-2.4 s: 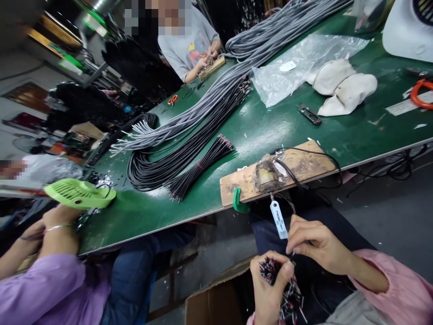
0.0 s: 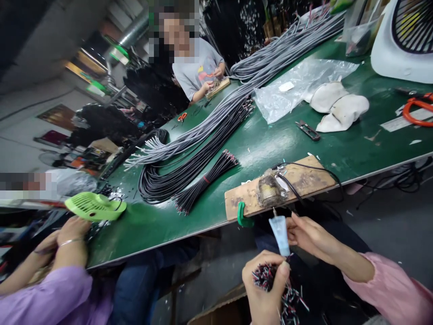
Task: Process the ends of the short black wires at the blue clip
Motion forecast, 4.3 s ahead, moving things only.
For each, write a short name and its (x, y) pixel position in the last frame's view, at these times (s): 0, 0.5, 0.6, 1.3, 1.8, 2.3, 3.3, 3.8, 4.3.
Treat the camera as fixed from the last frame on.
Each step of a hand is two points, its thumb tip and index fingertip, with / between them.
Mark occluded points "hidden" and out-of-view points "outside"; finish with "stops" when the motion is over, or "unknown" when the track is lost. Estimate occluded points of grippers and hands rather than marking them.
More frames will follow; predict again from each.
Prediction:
bundle of short black wires: (272, 281) (280, 282) (280, 282) (283, 294) (285, 292) (280, 292) (271, 276) (282, 284) (280, 285)
left hand: (285, 261)/(289, 268) (288, 270)/(286, 274) (285, 267)/(285, 275) (293, 274)/(293, 281) (294, 272)/(295, 281) (289, 273)/(291, 280) (286, 261)/(286, 265) (293, 269)/(285, 268) (292, 270)/(286, 278)
right hand: (289, 216)/(283, 237) (298, 288)/(301, 294) (299, 297)/(305, 303) (294, 264)/(297, 276) (297, 267)/(290, 271) (295, 267)/(292, 273) (290, 213)/(283, 235) (285, 263)/(287, 272) (287, 257)/(295, 269)

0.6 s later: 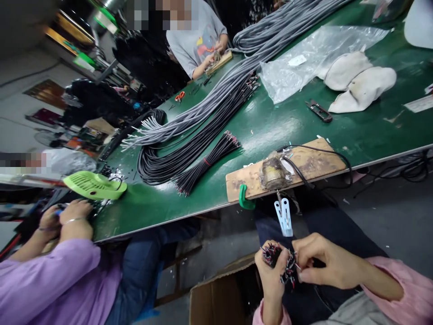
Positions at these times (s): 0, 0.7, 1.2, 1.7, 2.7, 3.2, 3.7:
bundle of short black wires: (279, 260) (281, 270) (283, 269) (279, 268) (271, 255) (282, 262) (279, 262)
left hand: (284, 247)/(283, 254) (292, 253)/(291, 259) (293, 252)/(293, 260) (289, 252)/(290, 259) (287, 242)/(287, 245) (292, 249)/(284, 248) (292, 249)/(285, 257)
right hand: (298, 273)/(303, 279) (294, 245)/(296, 255) (297, 247)/(290, 251) (295, 248)/(292, 252) (294, 197)/(285, 218) (286, 243)/(287, 251) (288, 238)/(295, 249)

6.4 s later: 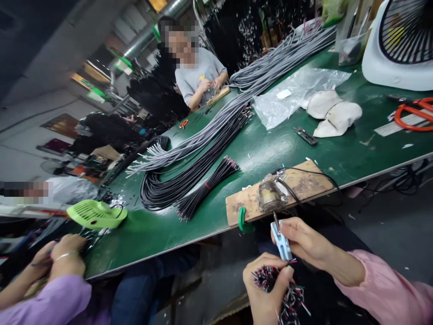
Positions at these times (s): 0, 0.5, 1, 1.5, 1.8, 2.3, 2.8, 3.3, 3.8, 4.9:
bundle of short black wires: (272, 283) (275, 289) (288, 290) (286, 289) (284, 296) (286, 290) (286, 289) (286, 290) (279, 291) (272, 287)
left hand: (289, 266)/(288, 270) (291, 270)/(292, 278) (299, 275)/(293, 279) (300, 274)/(295, 284) (292, 276)/(291, 283) (297, 271)/(297, 284) (299, 272)/(298, 286) (299, 273)/(298, 284) (291, 274)/(289, 277) (288, 266)/(293, 277)
right hand: (279, 225)/(277, 243) (300, 262)/(294, 257) (289, 269)/(293, 278) (288, 265)/(298, 276) (292, 264)/(292, 273) (297, 265)/(294, 273) (295, 262)/(294, 271) (293, 268)/(293, 270) (291, 264)/(297, 273) (291, 219)/(280, 239)

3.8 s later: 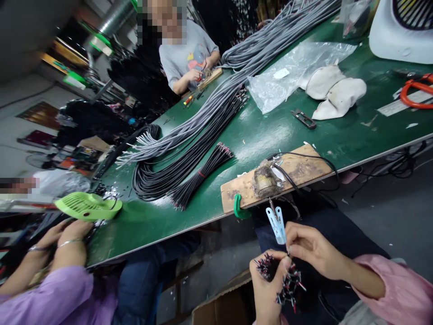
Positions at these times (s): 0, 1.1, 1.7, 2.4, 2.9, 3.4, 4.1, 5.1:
bundle of short black wires: (274, 273) (268, 270) (281, 270) (275, 273) (275, 272) (276, 270) (277, 267) (272, 283)
left hand: (286, 256)/(285, 259) (283, 250)/(288, 259) (292, 254)/(286, 260) (286, 254)/(283, 266) (287, 252)/(285, 266) (287, 252)/(284, 263) (288, 251)/(285, 263) (290, 265)/(290, 269)
right hand: (287, 247)/(292, 256) (287, 205)/(276, 224) (284, 245)/(286, 256) (288, 248)/(282, 252) (291, 248)/(281, 249) (289, 245)/(278, 243) (287, 245)/(283, 252) (282, 230)/(282, 239)

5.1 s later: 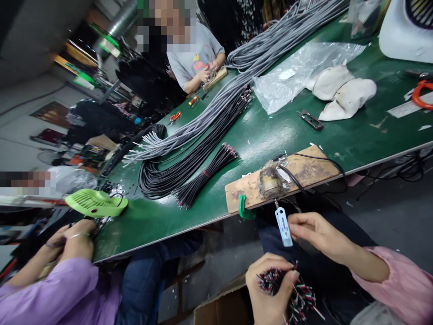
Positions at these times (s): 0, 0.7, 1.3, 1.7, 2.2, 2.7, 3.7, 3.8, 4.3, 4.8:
bundle of short black wires: (277, 284) (271, 265) (282, 275) (278, 275) (278, 275) (280, 277) (273, 266) (273, 267) (281, 270) (285, 275)
left hand: (295, 267)/(295, 271) (288, 248)/(291, 259) (295, 260)/(292, 266) (292, 257)/(289, 266) (289, 257)/(290, 267) unknown
right hand: (288, 231)/(287, 240) (287, 208)/(282, 235) (289, 250)/(291, 255) (291, 247)/(297, 256) (296, 253)/(289, 253) (296, 252)/(295, 258) (284, 205)/(272, 228) (287, 202)/(275, 227) (293, 255)/(301, 263) (298, 264)/(299, 275)

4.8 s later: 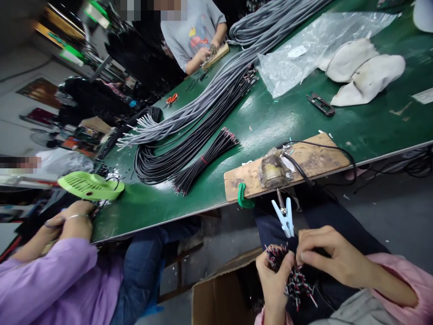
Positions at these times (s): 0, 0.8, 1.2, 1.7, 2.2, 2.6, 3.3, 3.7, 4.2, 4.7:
bundle of short black wires: (283, 265) (278, 272) (279, 268) (268, 266) (270, 259) (280, 259) (278, 267) (274, 275) (272, 256) (274, 262)
left hand: (290, 251)/(283, 255) (286, 253)/(282, 263) (293, 254)/(290, 261) (291, 250)/(290, 253) (291, 244)/(291, 252) (294, 245)/(286, 248) (292, 250)/(288, 260) (295, 263)/(291, 265) (291, 242)/(289, 248) (290, 247)/(286, 256)
right hand: (297, 255)/(298, 265) (295, 247)/(289, 250) (296, 247)/(294, 255) (287, 203)/(272, 215) (295, 202)/(283, 213) (285, 247)/(286, 251) (291, 243)/(289, 248) (289, 216)/(287, 233) (289, 201)/(278, 222) (290, 222)/(290, 227)

